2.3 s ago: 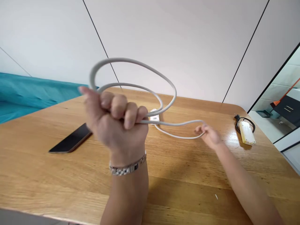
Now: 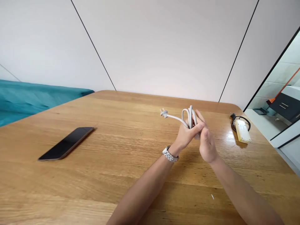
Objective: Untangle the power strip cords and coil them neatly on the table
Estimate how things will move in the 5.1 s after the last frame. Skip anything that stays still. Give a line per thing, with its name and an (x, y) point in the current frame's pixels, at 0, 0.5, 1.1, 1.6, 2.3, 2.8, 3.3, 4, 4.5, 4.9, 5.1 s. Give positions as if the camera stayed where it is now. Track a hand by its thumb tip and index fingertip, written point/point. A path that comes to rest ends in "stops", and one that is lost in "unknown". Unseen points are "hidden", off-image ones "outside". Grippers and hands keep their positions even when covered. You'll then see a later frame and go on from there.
white power strip with white cord: (196, 133) (194, 150) (188, 149) (207, 136) (208, 121) (208, 120) (213, 118) (218, 119) stops
left hand: (205, 123)/(197, 127) (206, 125)/(200, 132) (225, 157)/(221, 152) (205, 139)/(207, 137) (221, 146)/(223, 135) (182, 147)/(180, 152) (180, 148)/(176, 153) stops
right hand: (205, 129)/(190, 113) (186, 135)/(194, 115) (228, 130)/(233, 136) (246, 131)/(245, 141) (229, 139)/(235, 149) (214, 143)/(217, 136) (205, 126)/(211, 122) (195, 150)/(206, 158) (194, 151)/(201, 159) stops

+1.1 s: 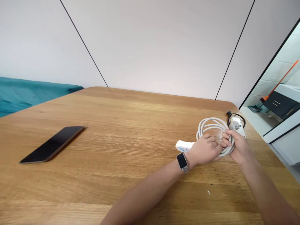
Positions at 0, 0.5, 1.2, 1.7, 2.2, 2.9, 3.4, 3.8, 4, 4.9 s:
white power strip with white cord: (185, 147) (204, 134) (205, 119) (204, 118) (209, 115) (215, 117) stops
left hand: (221, 154)/(217, 149) (202, 136)/(203, 135) (217, 143)/(219, 132) (178, 145)/(176, 150) (176, 146)/(172, 151) (176, 145)/(172, 151) (177, 146)/(172, 151) (177, 146)/(172, 151) (177, 146)/(172, 152) (178, 147)/(170, 153)
right hand: (224, 127)/(229, 133) (242, 128)/(240, 138) (225, 136)/(230, 146) (210, 140)/(213, 133) (201, 124)/(207, 120) (192, 148)/(202, 155) (191, 149)/(197, 157) stops

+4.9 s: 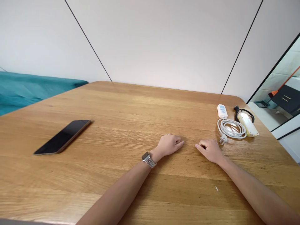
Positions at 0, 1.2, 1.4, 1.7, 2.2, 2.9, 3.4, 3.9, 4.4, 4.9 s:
left hand: (183, 141)/(175, 147) (183, 142)/(175, 147) (183, 142)/(176, 147) (183, 143)/(176, 148) (184, 143)/(178, 148) (183, 145)/(178, 151) (183, 145)/(178, 152) (188, 146)/(184, 147) (197, 153)/(199, 145) (194, 164)/(190, 158)
right hand: (196, 144)/(201, 151) (196, 144)/(201, 151) (196, 144)/(201, 151) (196, 144)/(201, 151) (196, 144)/(201, 152) (196, 144)/(201, 151) (197, 142)/(201, 149) (220, 136)/(224, 136) (196, 154)/(202, 160) (230, 113)/(230, 115)

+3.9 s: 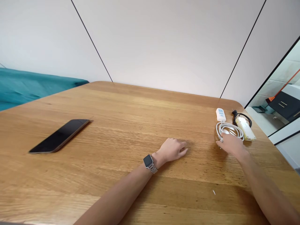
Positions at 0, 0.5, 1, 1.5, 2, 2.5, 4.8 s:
yellowish power strip with black cord: (245, 129) (245, 129) (245, 129) (247, 129) hidden (232, 147) (253, 142)
left hand: (187, 149)/(183, 150) (195, 156)/(198, 148) (193, 166)/(188, 161) (189, 145)/(183, 152) (204, 103)/(197, 116) (175, 84)/(173, 109) unknown
right hand: (218, 140)/(222, 140) (195, 157)/(200, 163) (229, 117)/(229, 119) (228, 122)/(230, 124) (238, 102)/(241, 105) (213, 125)/(216, 122) (249, 142)/(249, 136)

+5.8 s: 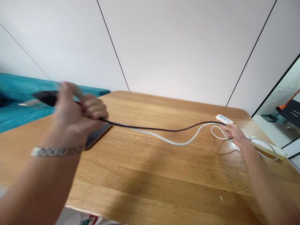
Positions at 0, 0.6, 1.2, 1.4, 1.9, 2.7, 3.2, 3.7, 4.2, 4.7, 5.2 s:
white power strip with white cord: (225, 120) (226, 119) (230, 121) (230, 119) (232, 119) (228, 119) (222, 117) (221, 114) (224, 119) stops
yellowish power strip with black cord: (265, 147) (269, 147) (271, 147) (267, 144) (266, 146) (245, 145) (246, 143) (236, 139) (241, 144) (247, 145) (245, 145)
right hand: (219, 126)/(226, 132) (233, 118)/(239, 130) (249, 116)/(251, 121) (223, 123)/(217, 112) (199, 148)/(203, 159) (249, 103)/(245, 106) (225, 115)/(227, 123) unknown

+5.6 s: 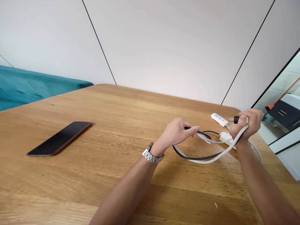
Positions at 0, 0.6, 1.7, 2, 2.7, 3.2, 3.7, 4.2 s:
yellowish power strip with black cord: (229, 140) (241, 147) (234, 147) (238, 146) (234, 146) (236, 145) (230, 144) (211, 129)
left hand: (200, 128)/(191, 139) (198, 123)/(194, 129) (195, 119)/(204, 121) (182, 115)/(189, 117) (186, 115)/(190, 114) (179, 120)/(181, 126) (181, 123)/(183, 128) (188, 127)/(184, 137)
right hand: (245, 115)/(237, 118) (211, 118)/(208, 121) (198, 125)/(196, 128) (194, 145)/(191, 127) (197, 132)/(194, 123) (205, 135)/(202, 133) (237, 151)/(230, 140) (215, 132)/(214, 126)

